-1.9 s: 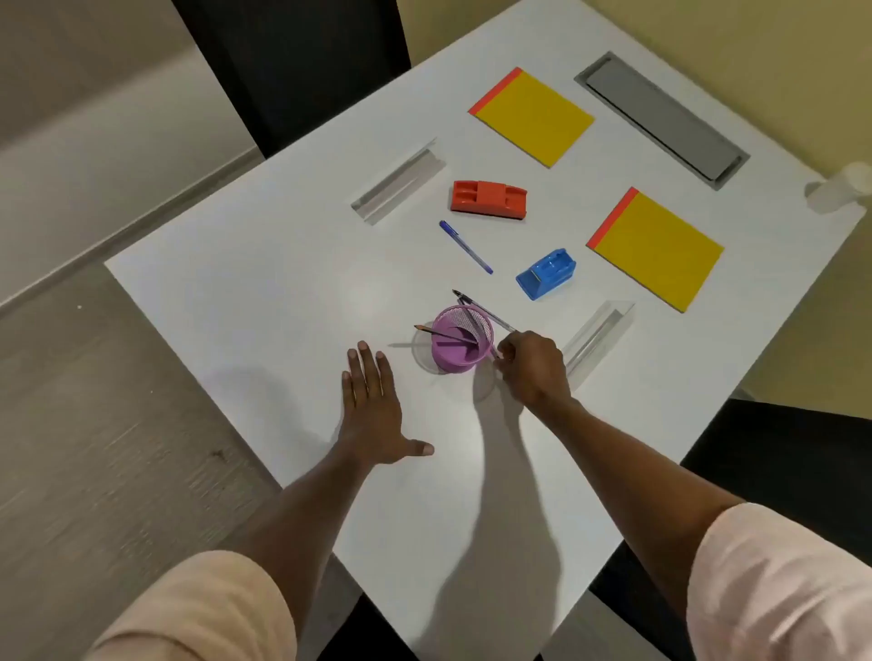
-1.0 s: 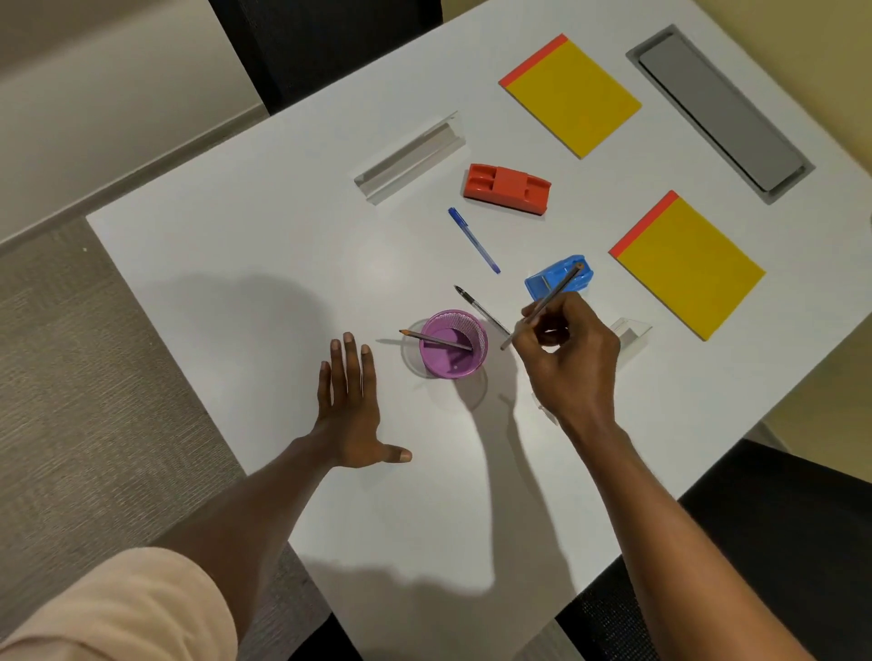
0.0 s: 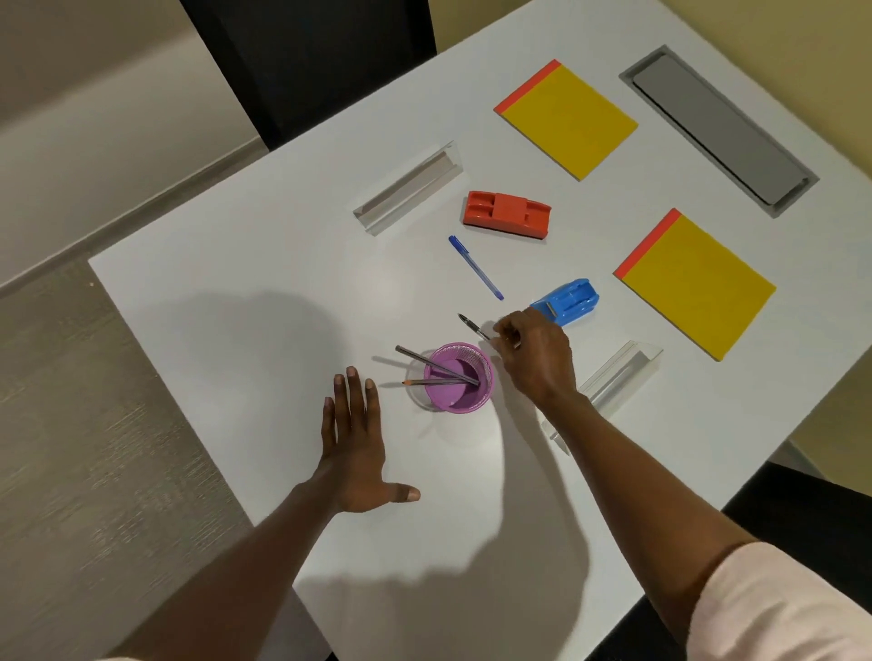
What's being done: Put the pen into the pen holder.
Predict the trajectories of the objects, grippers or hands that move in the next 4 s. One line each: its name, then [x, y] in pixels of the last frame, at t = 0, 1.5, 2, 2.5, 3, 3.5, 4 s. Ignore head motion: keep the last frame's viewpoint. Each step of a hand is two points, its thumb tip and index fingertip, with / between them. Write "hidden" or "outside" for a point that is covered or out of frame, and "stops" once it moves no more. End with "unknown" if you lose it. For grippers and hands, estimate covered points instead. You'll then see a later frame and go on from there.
black-capped pen: [488, 338] [532, 364] [515, 353] [473, 385] [454, 383] [435, 382] [436, 387]
blue pen: [476, 267] [483, 256] [436, 263] [457, 358] [434, 378] stops
left hand: [424, 490]/[362, 384] [485, 252]/[471, 255] [440, 265]/[423, 257] [458, 356]/[444, 339] [449, 369]/[434, 353] [412, 346]/[401, 352] [419, 353]/[397, 371]
right hand: [496, 339]/[502, 335] [540, 363]/[544, 349] [522, 355]/[525, 344] [489, 396]/[491, 389] [463, 408]/[467, 395] [447, 402]/[452, 380] [458, 393]/[463, 369]

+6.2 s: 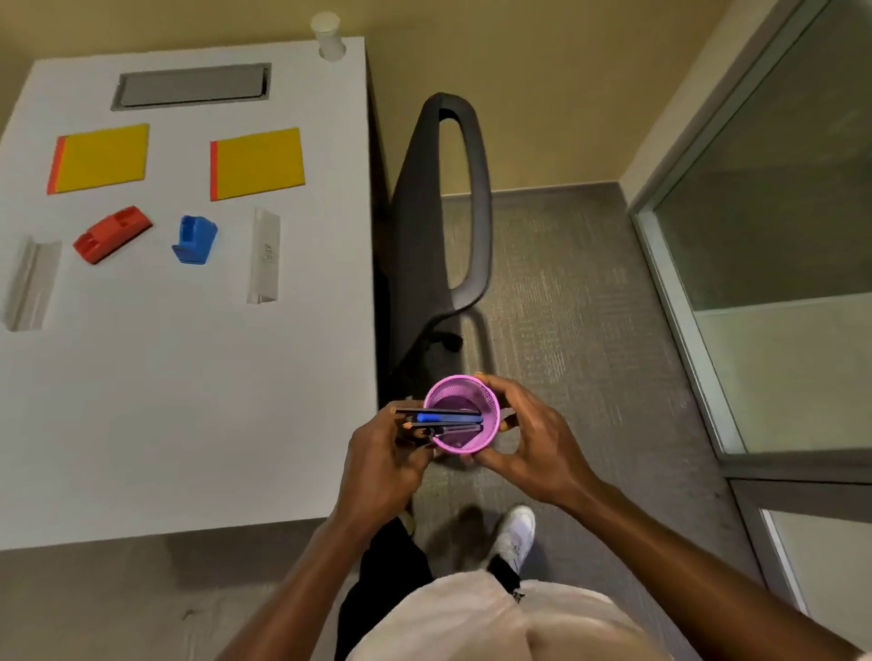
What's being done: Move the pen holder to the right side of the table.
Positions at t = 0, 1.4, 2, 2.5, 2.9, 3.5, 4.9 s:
dark grey pencil: [437, 410] [617, 161] [570, 37] outside outside outside [271, 27]
black-capped pen: [447, 431] [636, 160] [595, 23] outside outside outside [275, 14]
blue pen: [447, 418] [619, 177] [575, 51] outside outside outside [278, 35]
purple mesh pen holder: [461, 414] [624, 183] [573, 59] [466, 7] outside outside [283, 36]
left hand: [444, 448]/[438, 408] [613, 197]/[610, 171] [578, 63]/[567, 43] [474, 14]/outside outside [314, 0]/outside [292, 31]/[271, 33]
right hand: [471, 448]/[486, 376] [647, 179]/[655, 125] [603, 40]/outside outside outside outside [293, 25]/[263, 8]

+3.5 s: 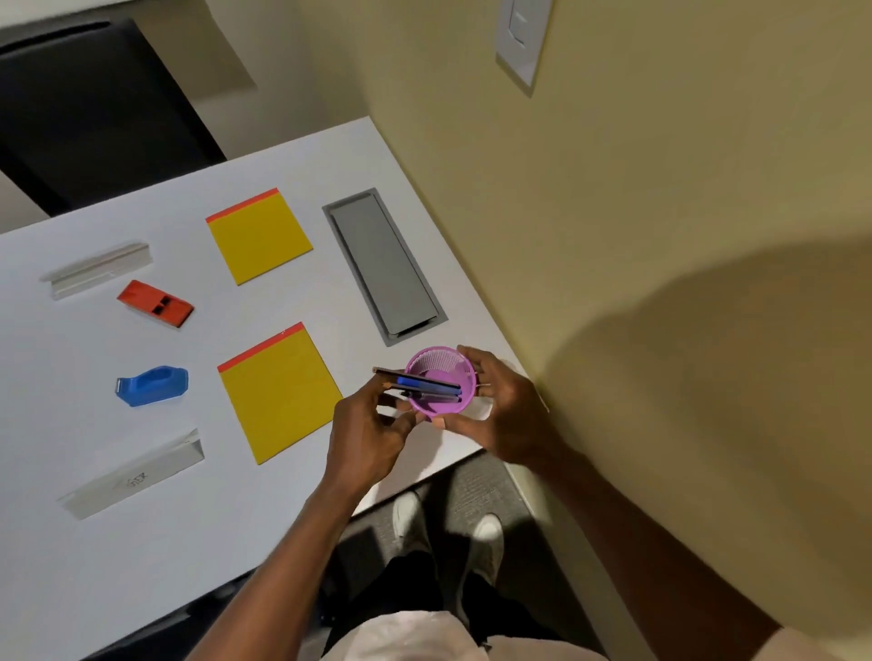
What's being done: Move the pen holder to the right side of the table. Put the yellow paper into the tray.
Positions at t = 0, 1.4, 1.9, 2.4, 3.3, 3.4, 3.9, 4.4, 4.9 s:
dark grey pencil: [416, 377] [454, 318] [448, 314] [448, 314] hidden hidden hidden hidden hidden
black-capped pen: [433, 398] [457, 323] [454, 316] hidden hidden hidden hidden hidden hidden
blue pen: [426, 386] [457, 326] [460, 325] [460, 325] [460, 325] [460, 325] [460, 325] [460, 325] hidden
purple mesh pen holder: [440, 382] [471, 325] stops
yellow notepad with red strip: [279, 393] [279, 393] [279, 393] [279, 393] [286, 387] [290, 388] [295, 387] [290, 355] [346, 270]
left hand: [421, 411]/[412, 385] [458, 346]/[448, 320] [429, 372]/[420, 343] [316, 398]/[302, 403] [265, 390]/[229, 408] [270, 390]/[238, 408] [277, 388]/[237, 404] [258, 377]/[234, 382] [320, 297]/[294, 286]
right hand: [435, 420]/[459, 350] [465, 344]/[479, 294] [470, 329]/[484, 262] [322, 341]/[328, 299] [299, 369]/[323, 350] [302, 369]/[323, 353] [319, 367]/[330, 348] [316, 327]/[313, 309] [375, 245]/[383, 228]

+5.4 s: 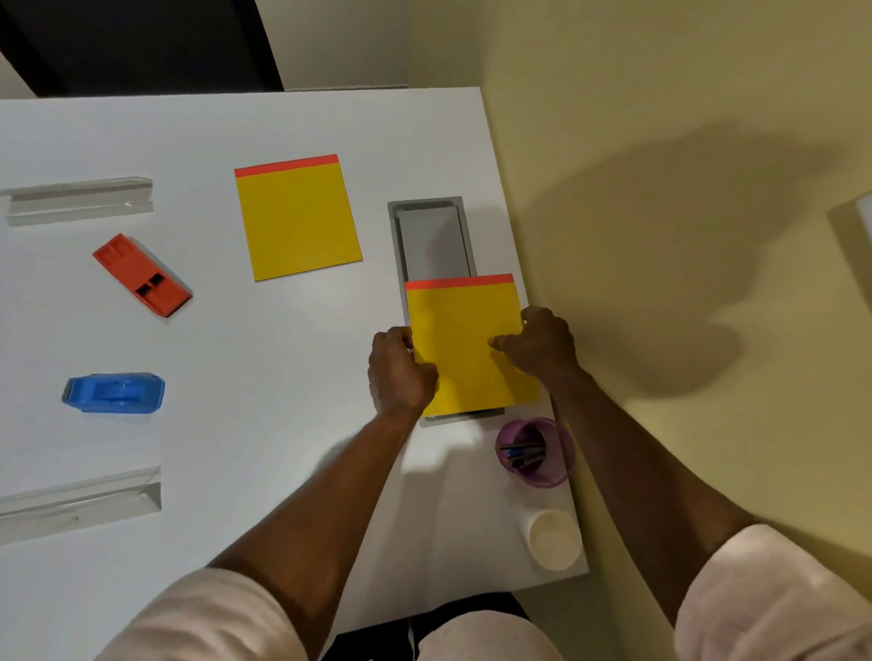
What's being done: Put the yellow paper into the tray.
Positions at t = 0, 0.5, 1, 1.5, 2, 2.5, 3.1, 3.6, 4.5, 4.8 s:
yellow notepad with red strip: [297, 218] [297, 218] [297, 218] [297, 218] [299, 215] [311, 236] [407, 270] [481, 344] [477, 351] [478, 351]
left hand: [426, 372]/[411, 337] [434, 379]/[423, 350] [448, 383]/[425, 355] [344, 309]/[314, 296] [285, 244]/[242, 243] [280, 253]/[262, 268] [376, 300]/[342, 274] [455, 373]/[421, 347] [460, 378]/[422, 356] [460, 380]/[423, 357]
right hand: [489, 338]/[522, 320] [487, 354]/[523, 332] [495, 363]/[520, 348] [409, 268]/[427, 248] [341, 223]/[366, 209] [341, 242]/[363, 235] [452, 287]/[472, 259] [530, 357]/[541, 326] [524, 371]/[529, 354] [522, 374]/[525, 368]

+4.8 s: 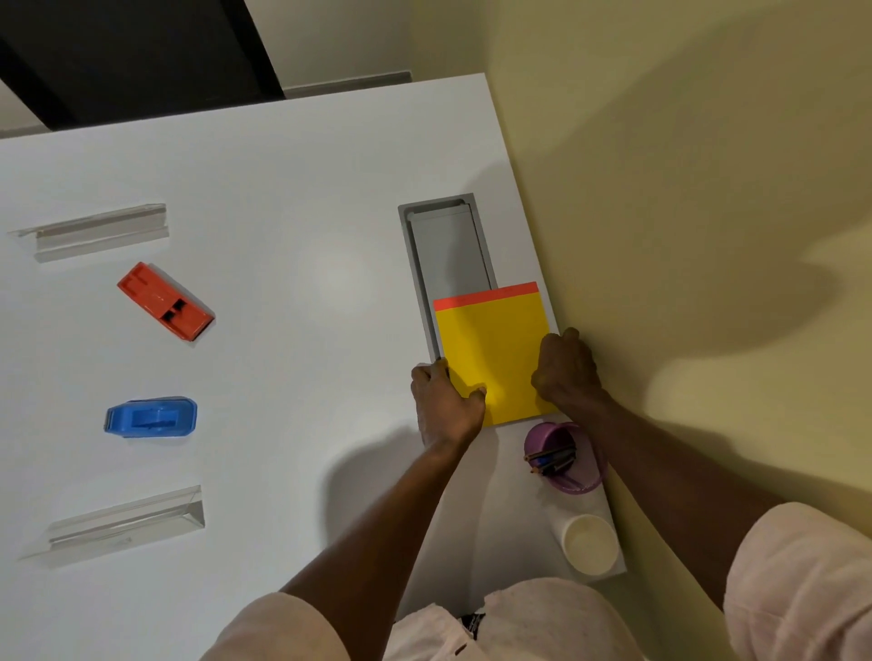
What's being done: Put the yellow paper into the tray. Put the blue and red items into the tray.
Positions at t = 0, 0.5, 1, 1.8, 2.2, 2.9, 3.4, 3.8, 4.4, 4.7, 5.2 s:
yellow notepad with red strip: [500, 354] [489, 368] stops
blue tape dispenser: [151, 417] [151, 417] [151, 417] [160, 410] [292, 330] [505, 230] stops
left hand: [483, 386]/[444, 363] [412, 416]/[365, 389] [375, 525]/[290, 457] [372, 523]/[286, 457] [374, 530]/[286, 461] [415, 474]/[345, 394] [416, 475]/[349, 395] [416, 472]/[347, 391] [357, 459]/[260, 411] stops
right hand: [547, 376]/[550, 372] [524, 344]/[534, 334] [237, 412]/[234, 381] [171, 432]/[173, 396] [294, 359]/[307, 326] [490, 246]/[525, 238] [490, 249]/[521, 246] [443, 258]/[485, 222] [216, 329]/[222, 290] [161, 341]/[182, 292] [183, 341]/[197, 303]

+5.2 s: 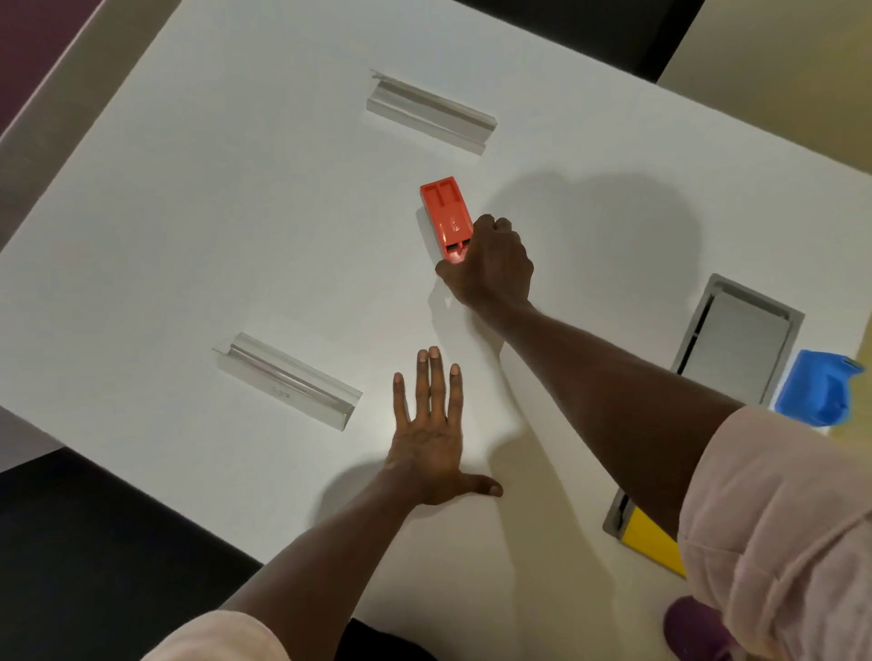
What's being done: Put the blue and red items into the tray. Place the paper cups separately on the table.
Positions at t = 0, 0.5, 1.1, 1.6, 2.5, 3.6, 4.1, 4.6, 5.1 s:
red tape dispenser: [448, 219] [591, 290] [782, 342] [755, 338] [752, 349] stops
left hand: [507, 485]/[452, 370] [520, 494]/[467, 376] [581, 547]/[587, 413] [574, 551]/[577, 415] [577, 526]/[580, 418] outside outside outside outside
right hand: [447, 266]/[480, 240] [573, 330]/[620, 324] [744, 363]/[795, 374] [718, 358]/[773, 368] outside outside outside outside outside

